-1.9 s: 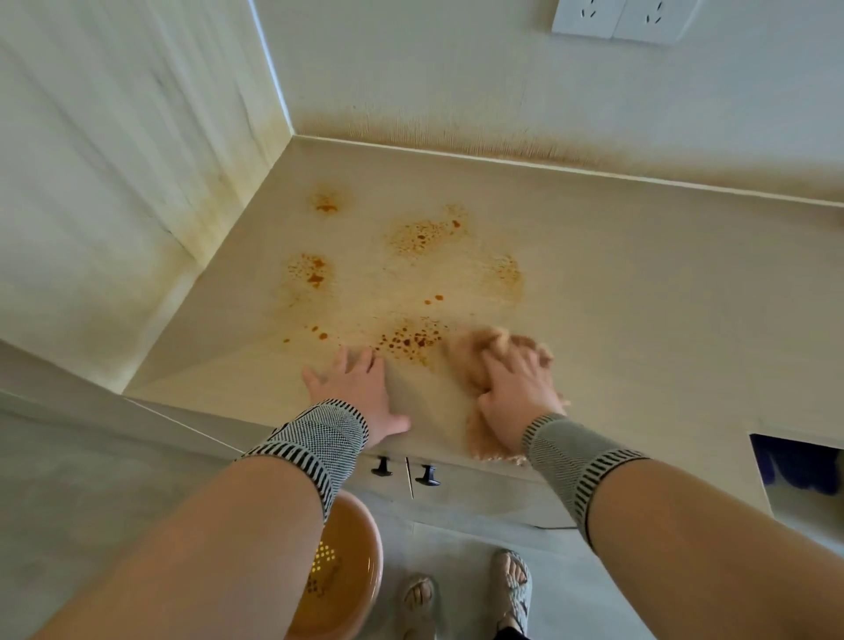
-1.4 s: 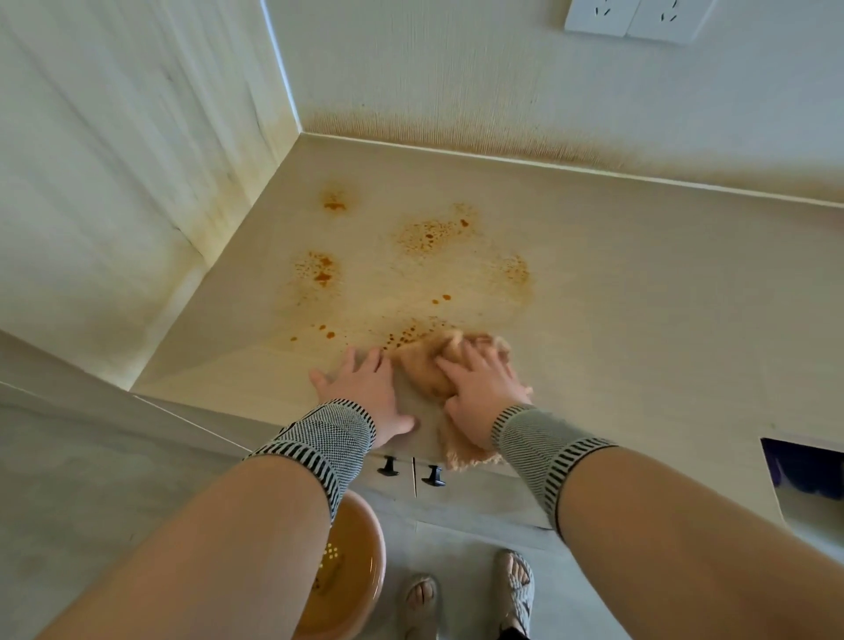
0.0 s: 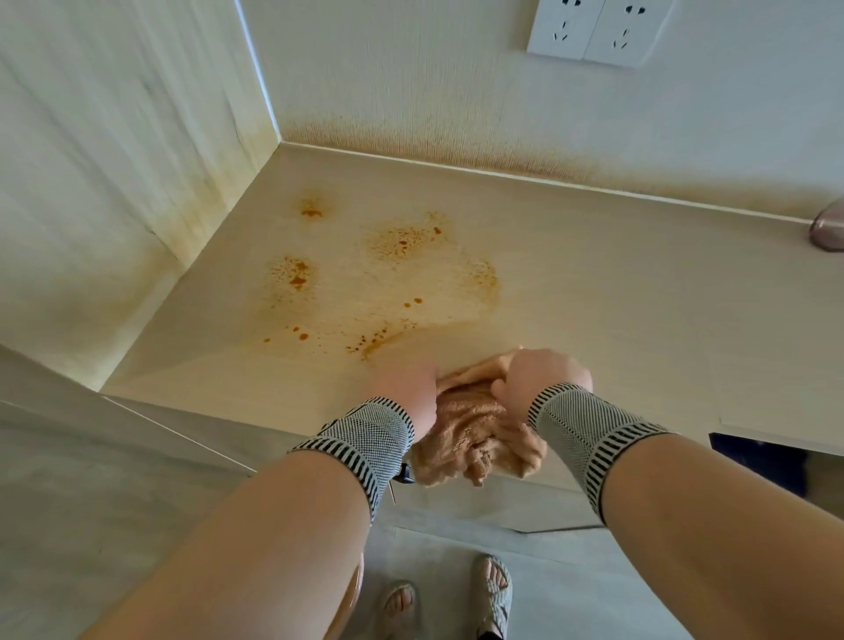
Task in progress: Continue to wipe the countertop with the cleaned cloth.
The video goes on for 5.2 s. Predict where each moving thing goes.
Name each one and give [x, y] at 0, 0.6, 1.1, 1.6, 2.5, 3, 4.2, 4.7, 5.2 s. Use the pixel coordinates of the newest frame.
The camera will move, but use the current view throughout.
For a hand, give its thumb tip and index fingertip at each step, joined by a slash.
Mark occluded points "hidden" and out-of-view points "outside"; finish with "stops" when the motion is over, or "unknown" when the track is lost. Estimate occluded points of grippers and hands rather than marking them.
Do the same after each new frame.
tan cleaning cloth: [475, 425] [475, 418] [490, 358] [482, 404] [463, 403] [413, 395] [521, 409] [522, 427] [460, 448]
left hand: [424, 391]/[425, 380] [455, 382]/[446, 362] [496, 317]/[494, 330] [393, 364]/[383, 352] [355, 412]/[363, 362] [337, 412]/[325, 366] [339, 416]/[336, 369] [363, 419]/[373, 370] [358, 424]/[371, 368]
right hand: [507, 370]/[526, 375] [525, 387]/[525, 372] [553, 318]/[534, 301] [530, 349]/[531, 321] [426, 414]/[408, 369] [386, 406]/[361, 361] [475, 389]/[505, 360] [489, 411]/[485, 378] [430, 449]/[407, 419]

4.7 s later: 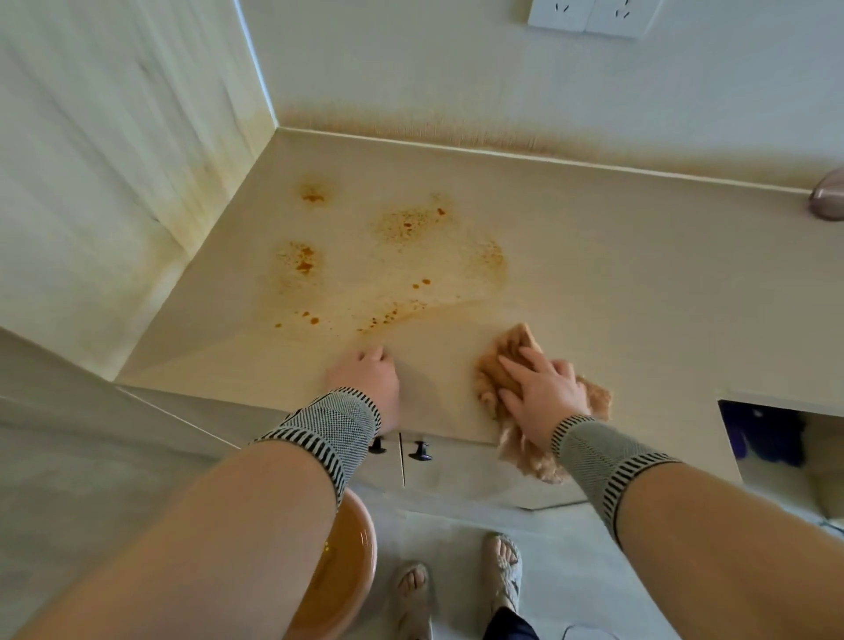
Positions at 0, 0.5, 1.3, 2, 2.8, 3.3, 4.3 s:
tan cleaning cloth: [535, 400] [476, 423] [669, 454] [677, 433] [435, 390] [323, 396] [388, 380]
left hand: [378, 398]/[384, 351] [373, 403]/[383, 349] [570, 436]/[558, 385] [559, 432]/[558, 383] [357, 394]/[364, 349] [297, 370]/[309, 358] [376, 370]/[365, 349]
right hand: [502, 386]/[496, 354] [446, 425]/[421, 397] [638, 445]/[620, 405] [629, 428]/[648, 384] [387, 391]/[394, 347] [333, 359]/[324, 359] [410, 360]/[394, 357]

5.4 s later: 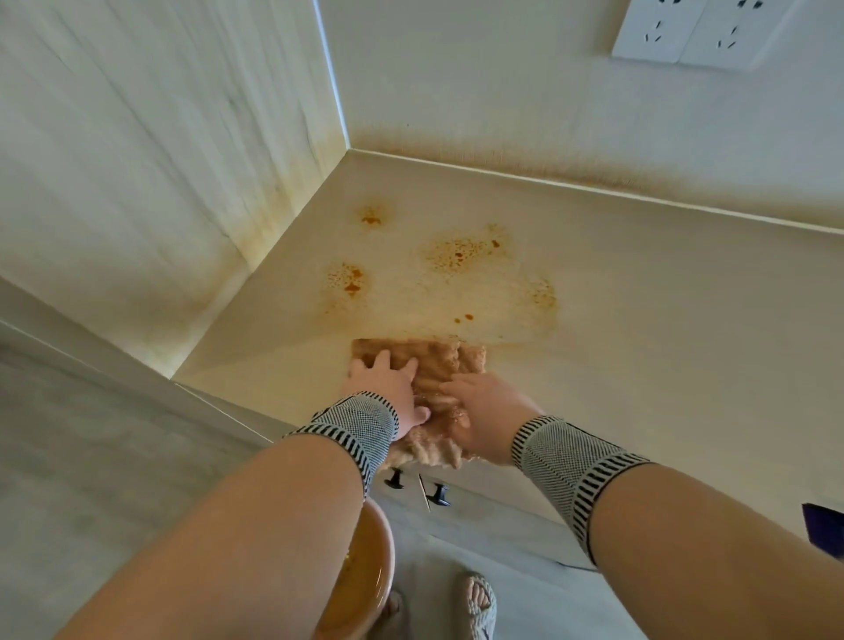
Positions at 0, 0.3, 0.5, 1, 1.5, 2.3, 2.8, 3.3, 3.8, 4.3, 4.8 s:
tan cleaning cloth: [422, 396] [500, 437] [484, 429] [509, 387] [505, 395] [548, 372] [530, 369] [510, 364] [518, 364] [547, 359] [576, 345]
left hand: [428, 408]/[413, 354] [491, 426]/[495, 388] [446, 393]/[460, 374] [425, 388]/[438, 355] [426, 393]/[430, 365] [434, 383]/[431, 348] [437, 390]/[427, 327] [437, 391]/[427, 331] [438, 389]/[428, 329] [453, 369]/[435, 306] [483, 369]/[462, 304]
right hand: [448, 421]/[434, 380] [476, 417]/[477, 359] [461, 440]/[456, 370] [473, 403]/[469, 349] [475, 399]/[466, 358] [531, 368]/[541, 319] [500, 342]/[512, 333] [476, 364]/[479, 326] [484, 365]/[495, 320] [524, 346]/[541, 322] [561, 340]/[578, 307]

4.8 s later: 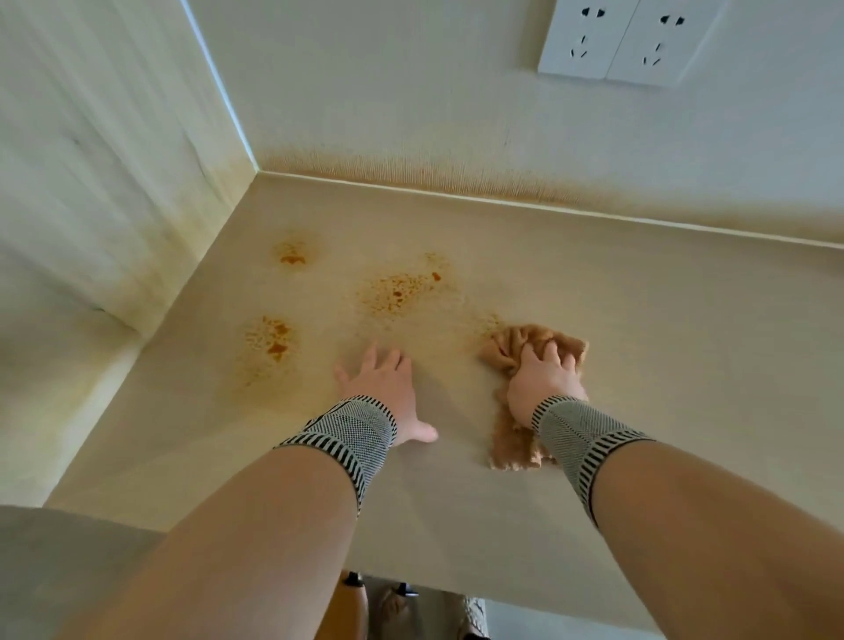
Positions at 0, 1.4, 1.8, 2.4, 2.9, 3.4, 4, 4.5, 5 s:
tan cleaning cloth: [530, 385] [524, 361] [523, 358] [533, 348] [530, 344] [522, 334] [474, 340] [471, 336] [470, 321]
left hand: [436, 431]/[405, 352] [427, 423]/[403, 356] [448, 392]/[416, 325] [444, 401]/[416, 333] [444, 399]/[416, 335] [438, 363]/[412, 302] [428, 365]/[413, 303] [429, 363]/[412, 303] [424, 312]/[411, 278]
right hand: [515, 383]/[528, 342] [525, 363]/[524, 331] [523, 348]/[511, 319] [529, 347]/[524, 304] [521, 344]/[516, 308] [514, 328]/[508, 299] [450, 341]/[432, 312] [455, 333]/[436, 303] [455, 315]/[443, 286]

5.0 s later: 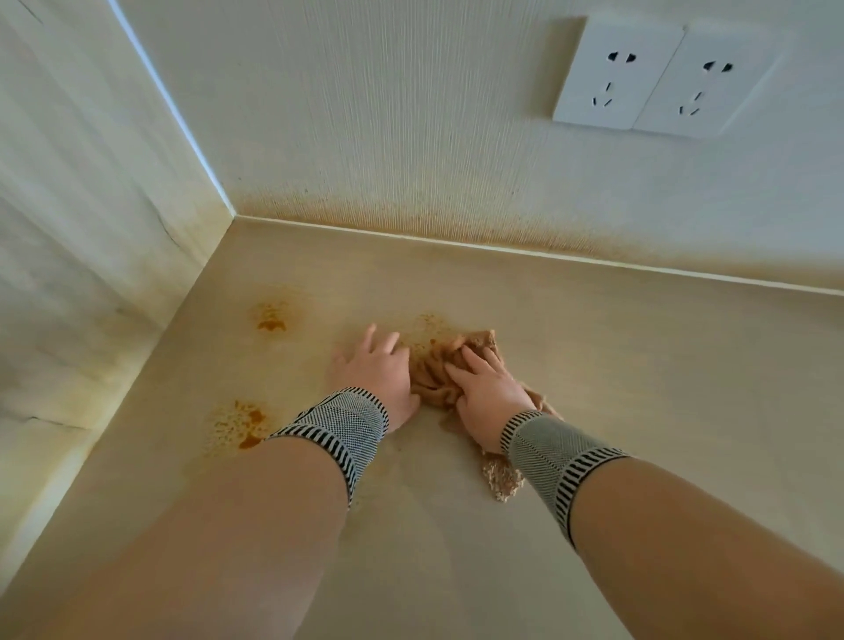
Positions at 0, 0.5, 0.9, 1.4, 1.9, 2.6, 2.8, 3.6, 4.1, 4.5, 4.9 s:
tan cleaning cloth: [475, 399] [472, 378] [465, 361] [452, 340] [456, 337] [499, 325] [450, 330] [538, 330] [465, 308] [555, 317] [480, 306]
left hand: [421, 391]/[406, 346] [432, 376]/[410, 338] [406, 342]/[398, 327] [408, 336]/[392, 303] [401, 335]/[390, 301] [416, 326]/[400, 290] [417, 326]/[399, 290] [418, 301]/[406, 269] [411, 294]/[409, 269] [435, 301]/[437, 263] [439, 296]/[433, 276]
right hand: [457, 393]/[443, 354] [455, 373]/[439, 340] [442, 344]/[446, 311] [427, 328]/[412, 296] [447, 332]/[436, 292] [469, 312]/[483, 276] [427, 322]/[414, 288] [527, 304]/[557, 287] [458, 289]/[450, 261] [558, 296]/[575, 272] [474, 291]/[470, 257]

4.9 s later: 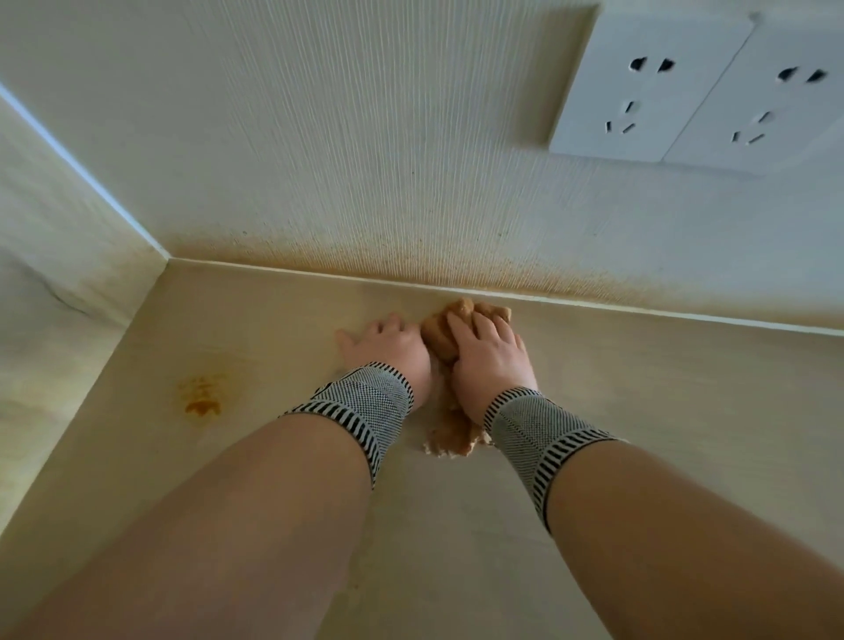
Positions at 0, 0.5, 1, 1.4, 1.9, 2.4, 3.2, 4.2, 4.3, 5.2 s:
tan cleaning cloth: [466, 369] [653, 394] [711, 397] [713, 392] [699, 396] [611, 382] [583, 379] [609, 382] [585, 378] [370, 331]
left hand: [415, 359]/[408, 328] [549, 363]/[561, 320] [713, 352]/[732, 317] [696, 336]/[700, 313] [680, 358]/[686, 318] [577, 342]/[585, 304] [573, 340]/[577, 301] [584, 343]/[589, 302] [554, 339]/[561, 298] [343, 312]/[343, 271]
right hand: [458, 352]/[454, 305] [670, 366]/[680, 337] [734, 361]/[729, 326] [714, 350]/[706, 323] [706, 346]/[698, 316] [607, 331]/[591, 307] [598, 335]/[586, 310] [606, 339]/[612, 310] [574, 338]/[586, 305] [362, 317]/[363, 292]

